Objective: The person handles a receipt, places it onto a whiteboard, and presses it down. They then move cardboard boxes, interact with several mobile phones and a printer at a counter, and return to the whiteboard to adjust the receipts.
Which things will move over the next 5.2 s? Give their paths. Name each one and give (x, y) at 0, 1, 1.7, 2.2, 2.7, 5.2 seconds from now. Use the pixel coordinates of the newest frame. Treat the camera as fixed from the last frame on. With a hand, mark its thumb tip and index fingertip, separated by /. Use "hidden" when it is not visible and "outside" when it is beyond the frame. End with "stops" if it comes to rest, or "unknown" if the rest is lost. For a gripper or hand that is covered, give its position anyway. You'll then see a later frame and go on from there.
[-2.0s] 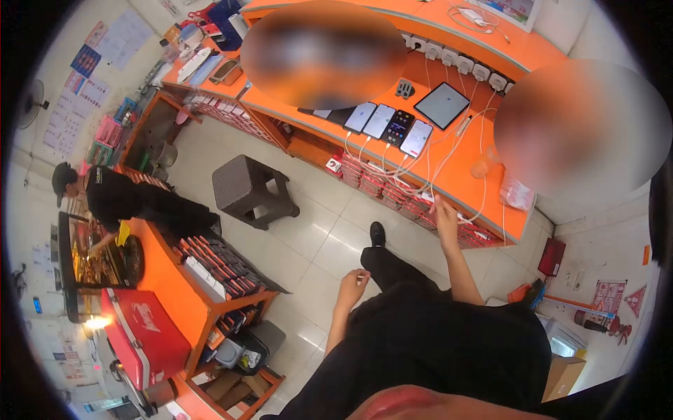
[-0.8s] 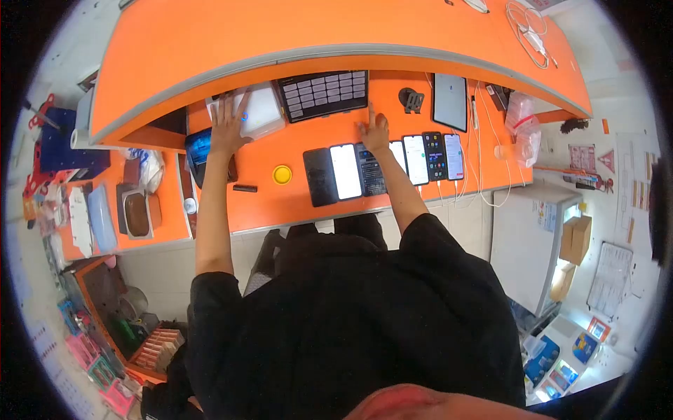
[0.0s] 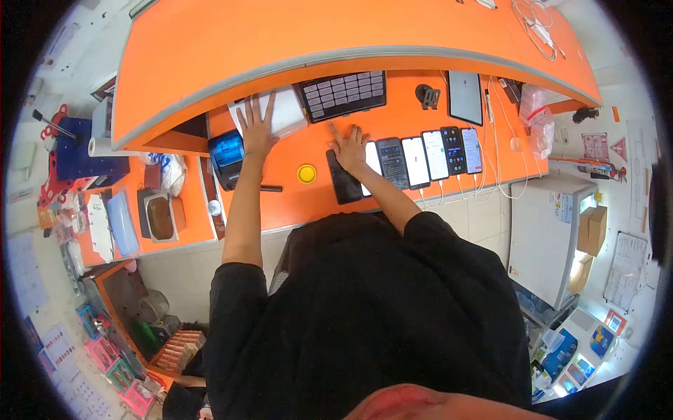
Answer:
white printed label: hidden hidden hidden hidden (285, 136) (295, 196)
right hand: (331, 142)/(331, 122) (360, 114)/(378, 97) (327, 136)/(320, 116) (302, 145)/(299, 135) (297, 142)/(295, 133) (304, 190)/(307, 182)

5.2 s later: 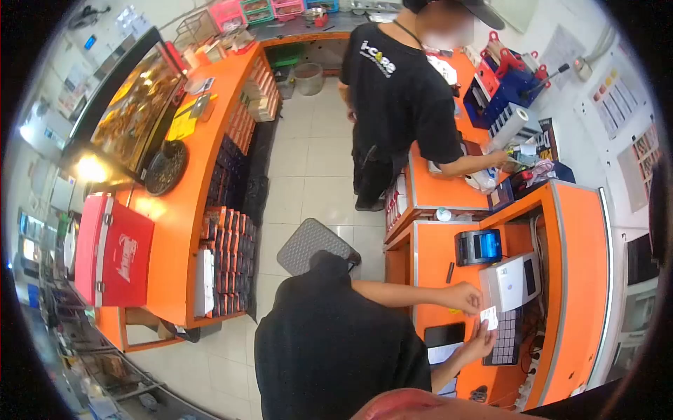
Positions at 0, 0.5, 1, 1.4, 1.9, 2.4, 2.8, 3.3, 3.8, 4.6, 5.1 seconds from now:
white printed label: (489, 317) outside outside hidden outside hidden hidden hidden hidden hidden hidden
left hand: (476, 311)/(476, 310) outside outside unknown
right hand: (487, 322)/(489, 323) outside outside unknown

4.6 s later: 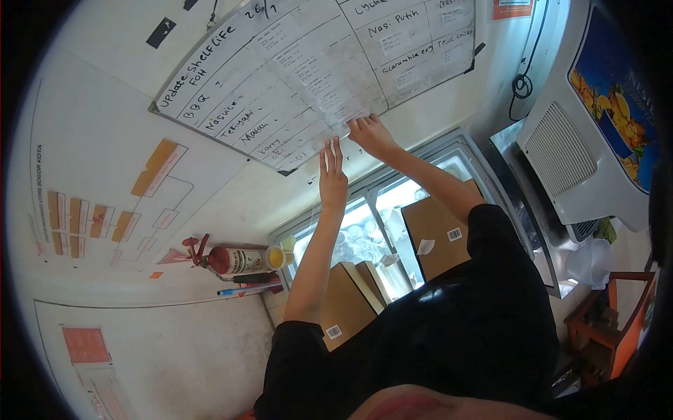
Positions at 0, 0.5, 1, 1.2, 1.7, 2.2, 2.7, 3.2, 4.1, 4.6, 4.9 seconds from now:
white printed label: hidden hidden hidden hidden (365, 205) (376, 132) (352, 124) (350, 126) (357, 122) hidden hidden
worn white sticker label: (342, 127) (368, 113) (408, 163) hidden hidden hidden hidden hidden hidden hidden hidden
left hand: (336, 171)/(332, 170) (338, 172)/(335, 167) (343, 168)/(343, 169) (340, 175)/(342, 177) (352, 219)/(351, 212) (351, 169)/(346, 145) (335, 166)/(342, 137) (342, 162)/(347, 134) (345, 161)/(344, 133) (361, 163)/(366, 138) (386, 239)/(378, 229)
right hand: (355, 132)/(356, 126) (373, 124)/(379, 125) (409, 169)/(414, 161) (380, 255)/(377, 251) (384, 224)/(384, 208) (381, 139)/(387, 128) (359, 125)/(364, 121) (357, 126)/(363, 122) (367, 111)/(394, 114) (432, 222)/(434, 211) (416, 256)/(419, 247)

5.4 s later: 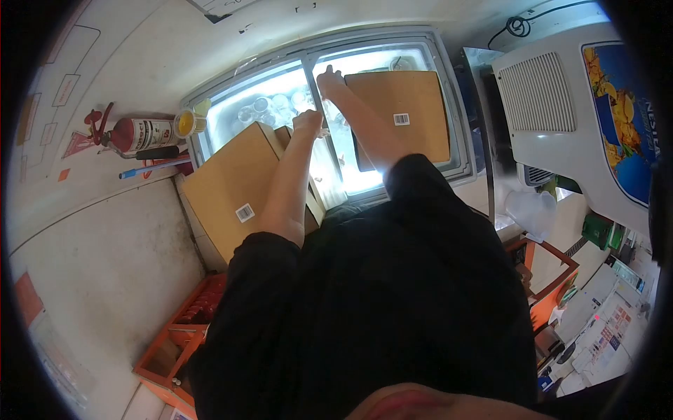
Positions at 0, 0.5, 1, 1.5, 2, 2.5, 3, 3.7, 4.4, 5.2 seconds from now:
white label backing paper: (353, 137) (348, 147) (354, 172) (359, 200) (368, 249) (390, 340) (429, 378) (469, 351) hidden hidden
crumpled white paper scrap: (322, 132) (315, 133) (319, 123) (308, 110) (395, 229) (415, 344) (442, 386) (477, 354) hidden hidden
left hand: (322, 134)/(314, 128) (310, 125)/(312, 124) (316, 123)/(314, 124) (308, 108)/(301, 94) (380, 216)/(388, 197) (408, 333)/(417, 323) (438, 375)/(444, 370) (471, 347)/(472, 344) (479, 315)/(481, 313) (449, 340)/(449, 340)
right hand: (323, 85)/(325, 78) (334, 134)/(336, 132) (344, 167)/(342, 161) (356, 191)/(356, 188) (383, 232)/(392, 222) (408, 342)/(415, 344) (432, 387)/(439, 388) (474, 361)/(474, 356) (435, 340)/(435, 337) (423, 353)/(424, 351)

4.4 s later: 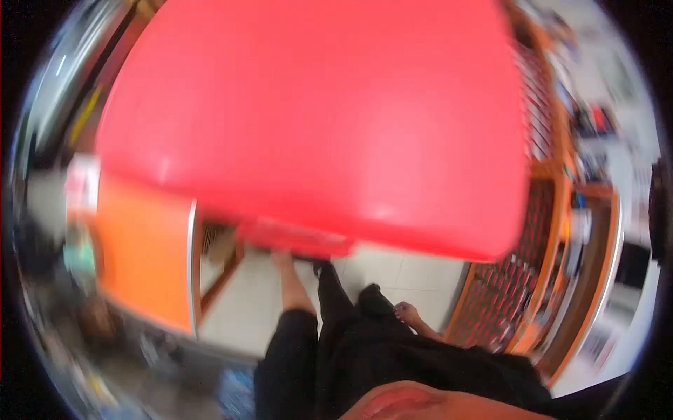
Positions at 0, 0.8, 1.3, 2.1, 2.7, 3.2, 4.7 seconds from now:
left hand: (287, 239)/(280, 240) (378, 287)/(377, 276) (462, 283)/(464, 273) (534, 217)/(536, 208) (537, 242)/(536, 237) (561, 229)/(557, 227) (582, 198)/(586, 201)
right hand: (397, 304)/(393, 306) (428, 339)/(426, 334) (387, 373)/(383, 374) (525, 325)/(525, 325) (538, 323)/(540, 326) (538, 325)/(539, 327) (582, 200)/(582, 199)

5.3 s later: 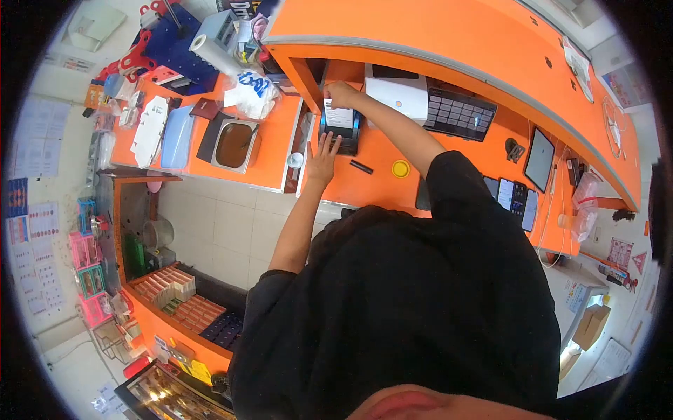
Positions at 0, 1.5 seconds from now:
left hand: (327, 161)/(341, 136) (320, 174)/(326, 146)
right hand: (333, 108)/(327, 98) (363, 189)/(360, 191)

